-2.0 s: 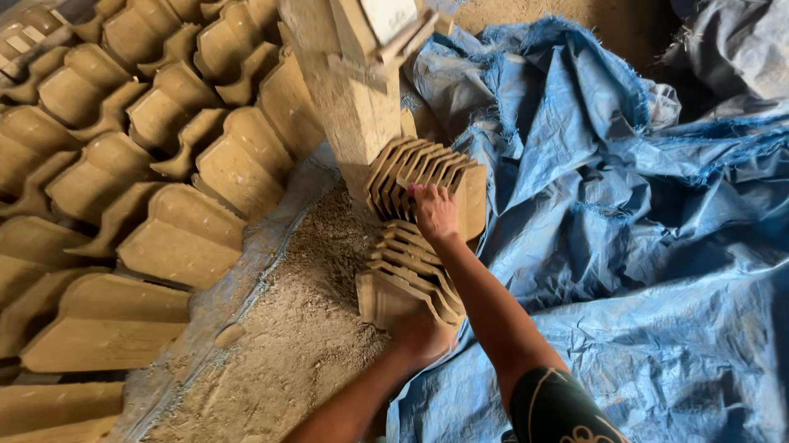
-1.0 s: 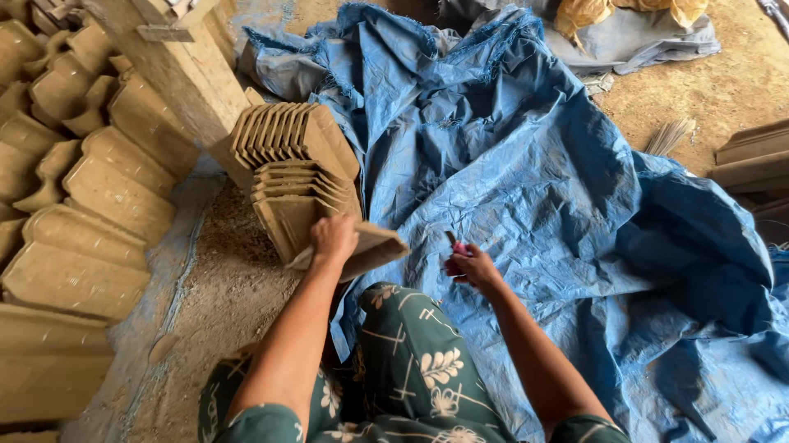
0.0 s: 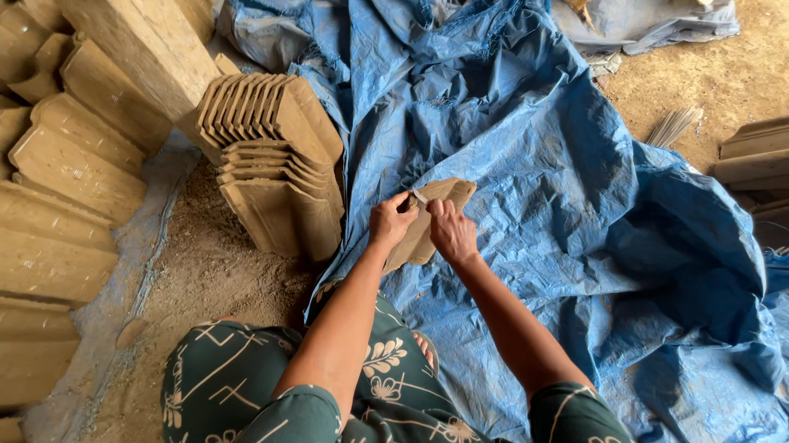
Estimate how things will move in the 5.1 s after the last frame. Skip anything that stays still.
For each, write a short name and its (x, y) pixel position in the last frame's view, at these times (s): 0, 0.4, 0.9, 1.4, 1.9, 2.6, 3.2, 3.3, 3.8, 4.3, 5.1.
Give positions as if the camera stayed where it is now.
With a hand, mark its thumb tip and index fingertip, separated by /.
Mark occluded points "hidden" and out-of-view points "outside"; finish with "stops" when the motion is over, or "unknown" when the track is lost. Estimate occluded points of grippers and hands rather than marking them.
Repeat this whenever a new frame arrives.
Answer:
brown clay roof tile: (423, 225) (432, 221) (437, 221) (437, 223) (419, 223) (426, 220) (422, 232) (420, 234) (412, 243) (427, 239) (418, 233)
small pink-handled knife: (427, 202) (445, 193) (459, 193) (439, 194) (418, 196) (485, 195) (459, 223) (462, 225) (450, 235) (498, 240) (468, 252)
left hand: (417, 206)/(411, 190) (429, 200)/(424, 185) (433, 207)/(426, 191) (432, 210)/(428, 193) (415, 198)/(410, 189) (414, 199)/(411, 189) (409, 222)/(414, 212) (405, 222)/(410, 214) (404, 233)/(407, 226) (416, 224)/(425, 219) (423, 231)/(401, 203)
right hand: (437, 213)/(434, 212) (452, 207)/(448, 199) (469, 208)/(467, 202) (478, 202)/(477, 198) (422, 196)/(419, 218) (490, 206)/(488, 206) (462, 238)/(458, 243) (467, 239)/(464, 242) (457, 255)/(450, 246) (497, 252)/(502, 255) (465, 260)/(467, 263)

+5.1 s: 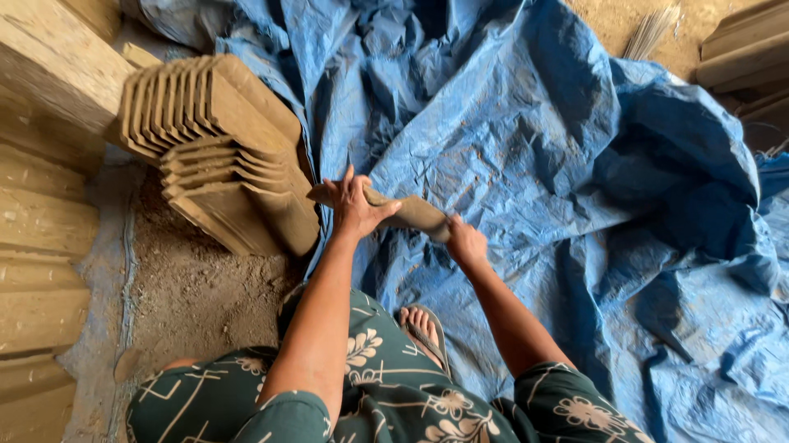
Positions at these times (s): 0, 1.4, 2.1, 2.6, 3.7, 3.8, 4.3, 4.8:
brown clay roof tile: (394, 210) (414, 228) (424, 208) (424, 209) (417, 215) (405, 210) (441, 206) (434, 200)
small pink-handled knife: (451, 218) (466, 219) (480, 204) (489, 195) (491, 207) (494, 193) (456, 170) (424, 207)
left hand: (399, 209)/(369, 181) (405, 217)/(403, 205) (412, 201)/(407, 197) (400, 198)/(394, 195) (381, 197)/(373, 192) (356, 189)/(352, 192) (430, 215)/(414, 196) (421, 223)/(415, 213)
right hand: (449, 227)/(453, 229) (452, 222)/(457, 231) (466, 209)/(464, 205) (484, 197)/(479, 206) (468, 218)/(483, 215) (469, 207)/(481, 202) (447, 184)/(456, 170) (433, 218)/(439, 220)

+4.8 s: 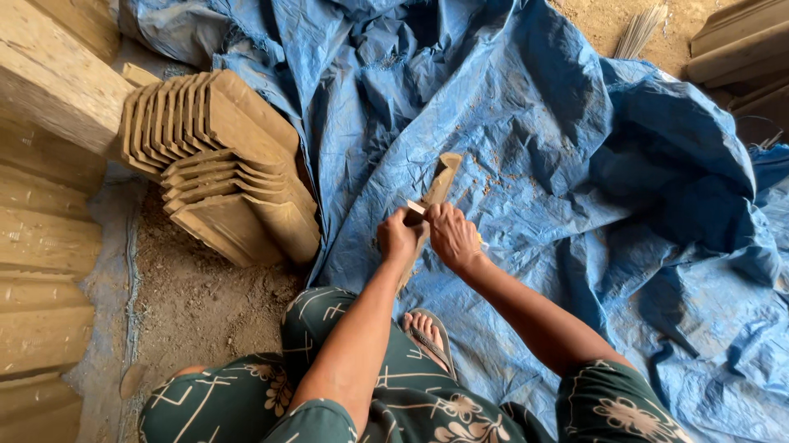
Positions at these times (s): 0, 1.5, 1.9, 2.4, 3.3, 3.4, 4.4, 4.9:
brown clay roof tile: (432, 203) (413, 229) (412, 226) (419, 220) (413, 217) (414, 221) (420, 224) (432, 219)
small pink-handled knife: (422, 210) (434, 195) (424, 192) (460, 176) (428, 179) (440, 180) (437, 196) (450, 189)
left hand: (420, 226)/(414, 217) (404, 229)/(400, 216) (402, 226)/(399, 211) (406, 227)/(403, 214) (401, 225)/(396, 211) (401, 228)/(397, 214) (407, 230)/(407, 216) (419, 230)/(421, 220)
right hand: (432, 220)/(438, 222) (444, 200)/(445, 207) (439, 193)/(436, 197) (472, 179)/(474, 189) (438, 183)/(441, 185) (437, 184)/(440, 181) (439, 202)/(443, 210) (459, 203)/(459, 207)

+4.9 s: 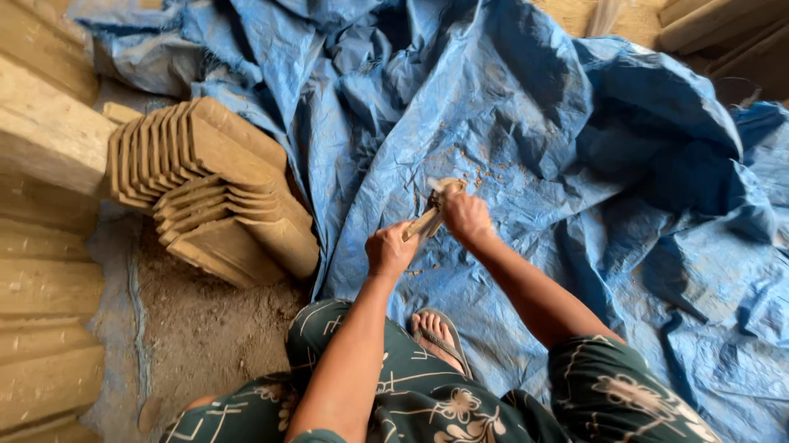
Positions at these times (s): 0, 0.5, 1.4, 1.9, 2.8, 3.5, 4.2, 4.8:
brown clay roof tile: (425, 221) (416, 229) (420, 236) (412, 236) (428, 229) (399, 218) (389, 182) (290, 161)
small pink-handled knife: (439, 190) (438, 198) (431, 199) (424, 208) (447, 204) (456, 237) (428, 155) (257, 116)
left hand: (414, 233)/(414, 223) (403, 239)/(404, 228) (402, 245)/(403, 231) (393, 241)/(393, 228) (428, 235)/(435, 226) (370, 206)/(361, 204) (269, 208)/(261, 201) (199, 257)/(164, 250)
right hand: (450, 202)/(451, 206) (417, 207)/(426, 212) (427, 210)/(424, 208) (421, 199)/(424, 197) (460, 222)/(458, 222) (453, 233)/(448, 243) (394, 172)/(410, 162) (260, 121)/(267, 125)

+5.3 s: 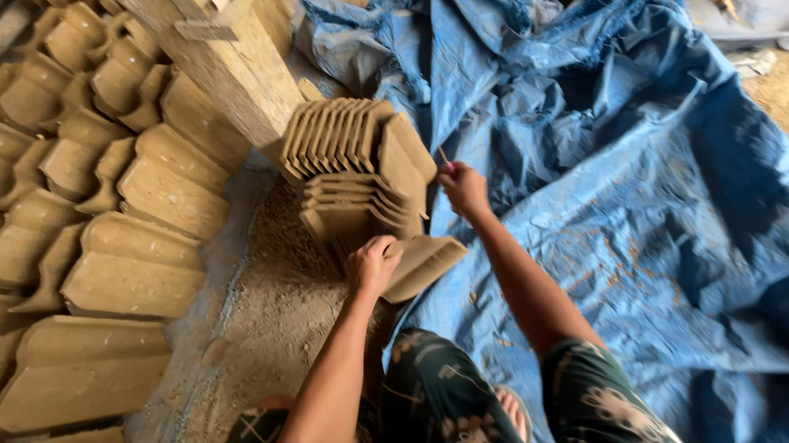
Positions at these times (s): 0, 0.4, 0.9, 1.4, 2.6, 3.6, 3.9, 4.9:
brown clay roof tile: (415, 265) (502, 249) (533, 298) (547, 304) (548, 310) (556, 320) (542, 316) (534, 306)
small pink-handled knife: (448, 166) (535, 251) (555, 273) (626, 279) (609, 300) (603, 319) (630, 339) (584, 319)
left hand: (404, 252)/(396, 242) (487, 237)/(475, 228) (531, 277)/(519, 270) (541, 295)/(531, 284) (524, 295)/(537, 276) (545, 316)/(547, 309) (515, 293)/(518, 284) (493, 278)/(513, 278)
right hand: (443, 176)/(447, 170) (535, 253)/(540, 262) (569, 292)/(567, 286) (629, 286)/(636, 293) (607, 318)/(605, 318) (599, 340)/(594, 336) (619, 341)/(632, 351) (583, 328)/(586, 333)

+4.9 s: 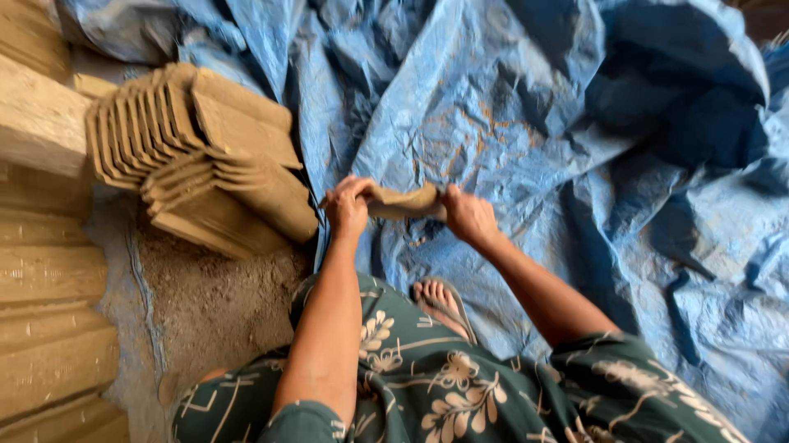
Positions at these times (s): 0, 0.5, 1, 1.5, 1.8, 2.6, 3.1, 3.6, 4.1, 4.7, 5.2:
brown clay roof tile: (394, 202) (387, 201) (368, 204) (408, 179) (460, 141) (665, 176) stops
brown clay roof tile: (229, 220) (229, 220) (230, 224) (233, 234) (248, 233) (284, 183) (410, 177) (426, 191) (414, 191) (384, 192) (381, 189)
small pink-handled knife: (443, 193) (406, 190) (414, 196) (435, 147) (516, 103) (726, 229) hidden hidden hidden (439, 175) (467, 191)
left hand: (355, 195)/(371, 187) (381, 189)/(391, 176) (235, 205)/(203, 182) (216, 232)/(223, 221) (237, 235)/(237, 231) (279, 175)/(275, 166) (393, 168)/(400, 155) (460, 189)/(438, 176) (397, 177)/(413, 175) (356, 178)/(370, 173) (357, 178)/(360, 171)
right hand: (443, 201)/(450, 204) (408, 202)/(422, 196) (413, 205)/(431, 207) (428, 154)/(443, 157) (498, 113)/(506, 115) (705, 207)/(717, 224) (588, 205)/(588, 205) (495, 192)/(492, 194) (491, 186)/(492, 183) (434, 189)/(437, 191) (460, 205)/(466, 210)

